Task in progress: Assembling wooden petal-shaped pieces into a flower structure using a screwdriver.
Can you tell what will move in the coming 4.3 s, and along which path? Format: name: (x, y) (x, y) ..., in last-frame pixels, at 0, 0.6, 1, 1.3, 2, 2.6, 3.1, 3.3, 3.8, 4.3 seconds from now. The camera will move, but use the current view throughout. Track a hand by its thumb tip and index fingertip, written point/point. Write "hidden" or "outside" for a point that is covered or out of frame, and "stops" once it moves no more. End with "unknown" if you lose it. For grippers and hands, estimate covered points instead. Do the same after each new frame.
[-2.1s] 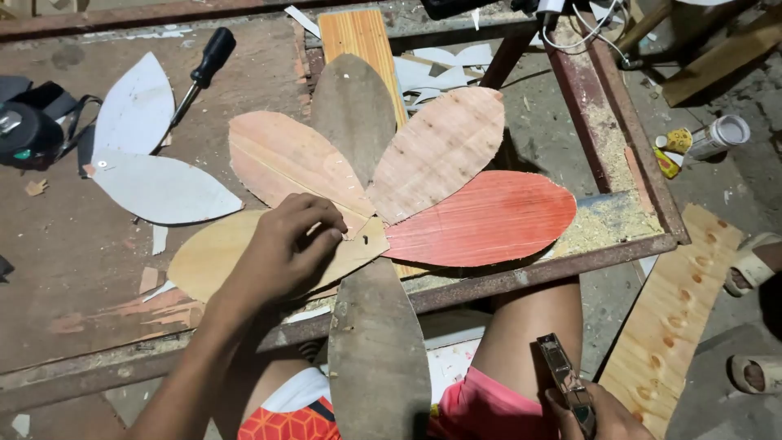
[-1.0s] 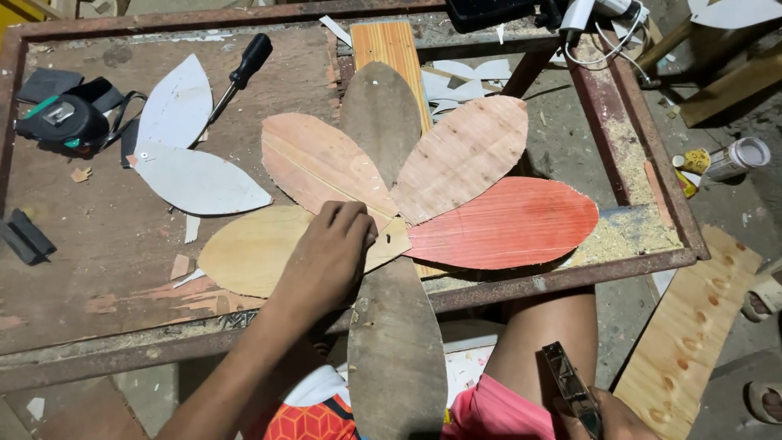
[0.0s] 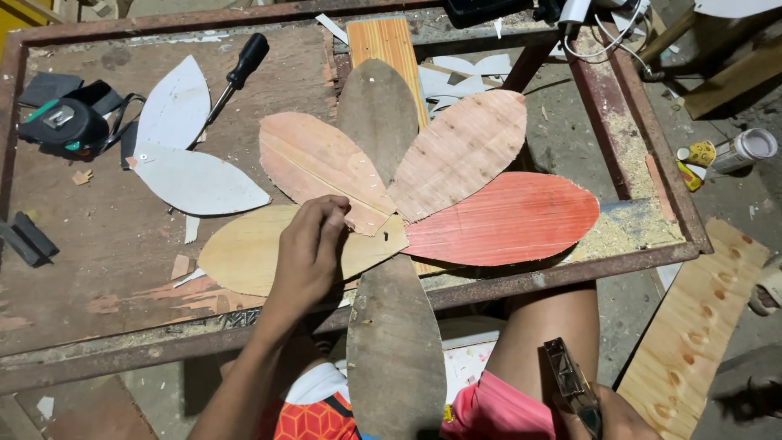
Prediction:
curved pink veneer strip: hidden (324, 209) (304, 208) (294, 204) hidden hidden (224, 177) (183, 172) (164, 167) (237, 97)
left hand: (338, 218)/(343, 223) (302, 201)/(312, 196) (274, 198)/(283, 194) (255, 204)/(261, 206) (232, 208)/(245, 197) (340, 237)/(334, 197) (184, 159)/(219, 161) (123, 173)/(138, 164) (142, 174)/(112, 106) (284, 172)/(258, 171)

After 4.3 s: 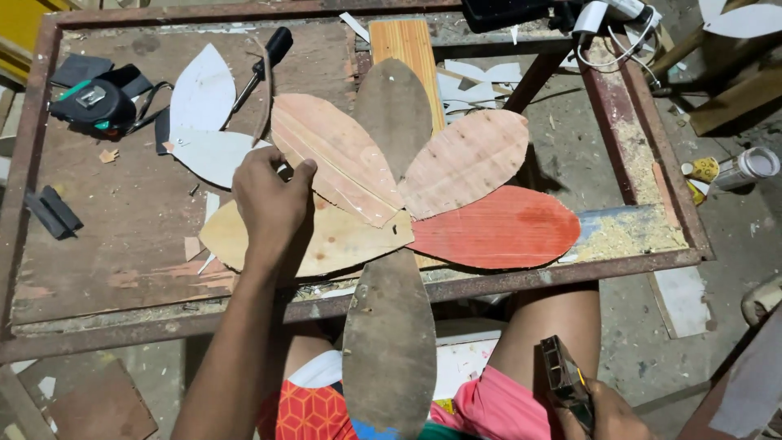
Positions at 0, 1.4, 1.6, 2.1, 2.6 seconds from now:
wooden petal flower assembly: (402, 224) (389, 234) (390, 230) (397, 225) (397, 228)
metal staple gun with orange grip: (567, 381) (560, 380) (558, 377) (568, 385) (596, 275)
left hand: (307, 165)/(282, 162) (317, 187)/(325, 183) (334, 215)/(331, 206) (276, 186)/(283, 186) (215, 205)/(212, 204)
right hand: (568, 408)/(583, 384) (557, 411)/(579, 384) (560, 411)/(578, 383) (569, 416)/(585, 388) (597, 311)/(618, 262)

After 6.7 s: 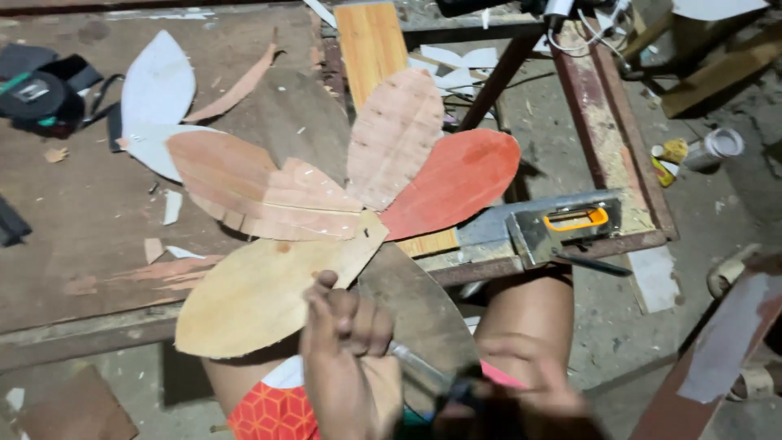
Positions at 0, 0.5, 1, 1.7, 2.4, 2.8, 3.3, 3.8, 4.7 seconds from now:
wooden petal flower assembly: (367, 225) (367, 225) (367, 225) (367, 225) (367, 225) (394, 246) (400, 269) stops
black-handled screwdriver: (450, 384) (592, 313) (542, 240) (498, 280) (440, 297) (402, 298) (413, 313) stops
left hand: (314, 300)/(338, 277) (460, 361)/(477, 342) (419, 350)/(434, 333) (452, 314)/(456, 296) (283, 253)/(254, 242) (279, 280)/(263, 311) (313, 325)/(304, 344) (342, 335)/(336, 354) (344, 334)/(339, 316)

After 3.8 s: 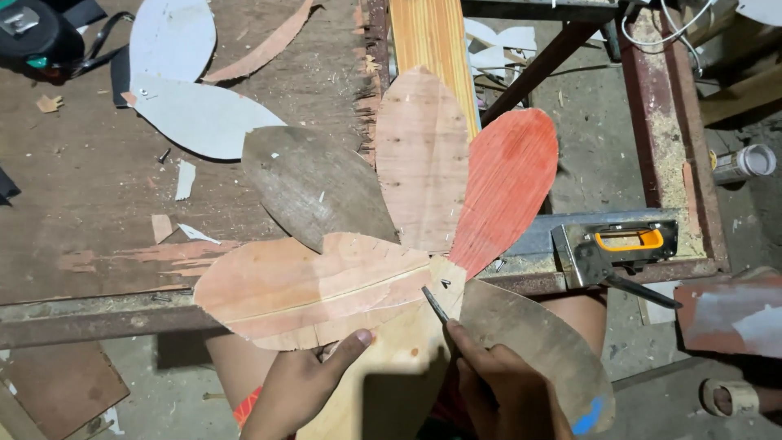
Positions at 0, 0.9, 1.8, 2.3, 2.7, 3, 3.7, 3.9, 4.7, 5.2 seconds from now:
black-handled screwdriver: (447, 324) (445, 324) (460, 330) (450, 319) (439, 312) (435, 312) (435, 310) (436, 307) (433, 305) (433, 312)
left hand: (360, 336)/(350, 353) (364, 338)/(356, 313) (360, 332)/(354, 338) (319, 382)/(301, 396) (408, 279)/(396, 231) (409, 293)/(397, 238) (410, 300)/(396, 240) (410, 303)/(399, 240) stops
right hand: (466, 372)/(453, 330) (461, 372)/(451, 335) (461, 356)/(471, 328) (464, 357)/(454, 315) (459, 375)/(446, 317) (446, 384)/(436, 311) (447, 371)/(440, 315) (447, 365)/(438, 318) (443, 361)/(442, 333) (444, 365)/(437, 321)

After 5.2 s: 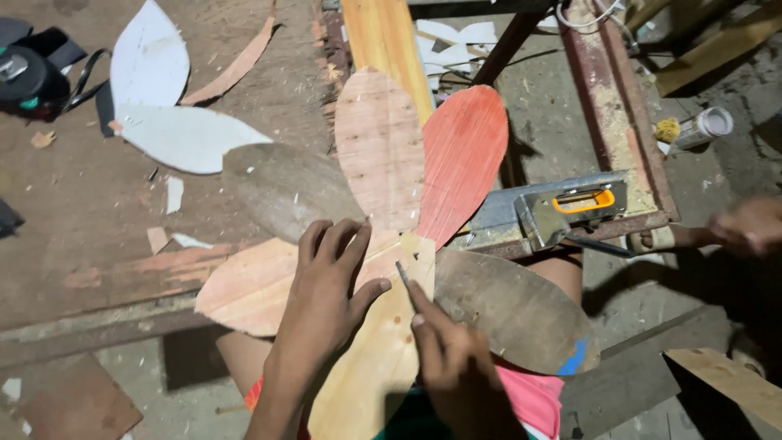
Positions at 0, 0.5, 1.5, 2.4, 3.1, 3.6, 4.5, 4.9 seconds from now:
black-handled screwdriver: (408, 287) (415, 291) (430, 312) stops
left hand: (386, 286)/(369, 230) (387, 284)/(370, 229) (392, 264)/(370, 232) stops
right hand: (421, 333)/(413, 296) (425, 328)/(407, 293) (437, 329)/(433, 312) (438, 324)/(431, 311) (445, 328)/(430, 314) (436, 329)/(431, 309) (449, 319)/(431, 309) (444, 323)/(437, 310)

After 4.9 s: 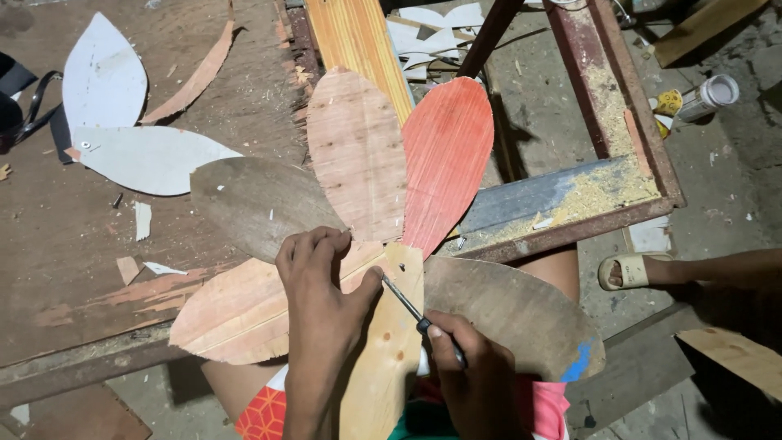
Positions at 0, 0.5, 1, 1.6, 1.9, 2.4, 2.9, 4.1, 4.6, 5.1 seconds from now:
right hand: (438, 337)/(430, 322) (436, 338)/(425, 326) (435, 362)/(414, 354) (430, 343)/(413, 357) (429, 348)/(410, 357) (434, 340)/(420, 353) (442, 336)/(431, 346) (447, 328)/(431, 343) (444, 327)/(431, 349) (439, 334)/(438, 349)

